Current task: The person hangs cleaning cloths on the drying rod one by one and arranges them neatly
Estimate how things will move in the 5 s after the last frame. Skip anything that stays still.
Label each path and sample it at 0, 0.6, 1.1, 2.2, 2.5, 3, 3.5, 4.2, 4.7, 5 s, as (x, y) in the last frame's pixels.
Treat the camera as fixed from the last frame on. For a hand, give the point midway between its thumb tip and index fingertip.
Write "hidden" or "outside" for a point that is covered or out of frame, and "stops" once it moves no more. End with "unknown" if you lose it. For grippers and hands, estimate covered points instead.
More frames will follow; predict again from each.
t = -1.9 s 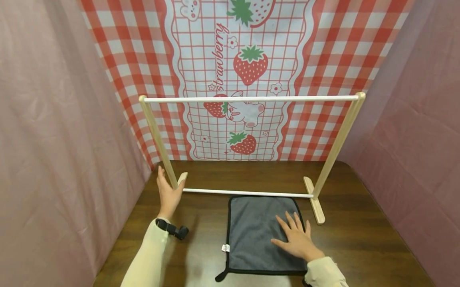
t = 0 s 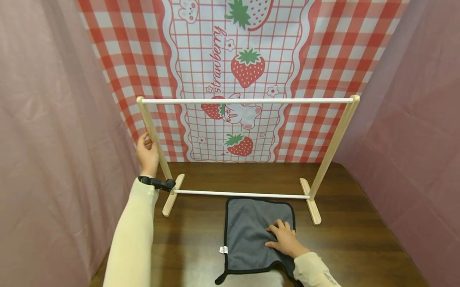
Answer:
gray cleaning cloth with black trim: (259, 235) (258, 236) (257, 236) (265, 210) (267, 196) (268, 174) (269, 157) (273, 130) (272, 108) (270, 97)
right hand: (269, 237) (274, 238) (273, 235) (274, 199) (276, 187) (278, 166) (280, 148) (286, 120) (288, 95) (288, 82)

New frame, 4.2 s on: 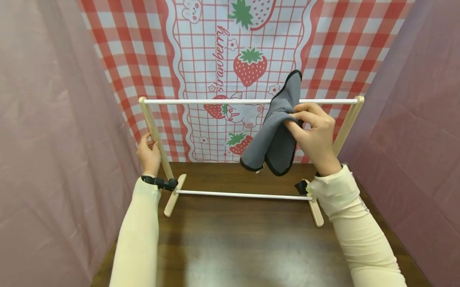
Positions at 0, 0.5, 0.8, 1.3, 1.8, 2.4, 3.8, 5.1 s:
gray cleaning cloth with black trim: (277, 128) (277, 106) (274, 95) (277, 79) (283, 74) (286, 99) (286, 111) (289, 106)
left hand: (159, 138) (159, 138) (159, 138) (159, 138) (159, 138) (160, 138) (262, 138) (265, 114)
right hand: (291, 118) (292, 93) (292, 81) (295, 57) (304, 50) (299, 80) (303, 96) (330, 79)

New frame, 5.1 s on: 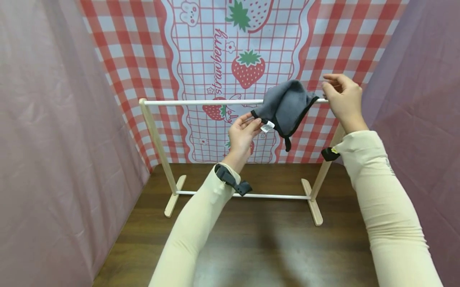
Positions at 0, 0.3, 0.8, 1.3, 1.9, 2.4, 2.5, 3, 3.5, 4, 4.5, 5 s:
gray cleaning cloth with black trim: (285, 108) (285, 107) (280, 103) (275, 97) (271, 96) (269, 79) (268, 78) (262, 100) (262, 111) (261, 115) stops
left hand: (262, 116) (262, 115) (254, 107) (235, 90) (227, 82) (226, 77) (225, 76) (219, 92) (213, 100) (213, 102) (212, 106) (213, 109)
right hand: (325, 81) (318, 98) (311, 93) (322, 83) (320, 77) (325, 60) (325, 60) (312, 85) (314, 88) (316, 93) (319, 99) (317, 104)

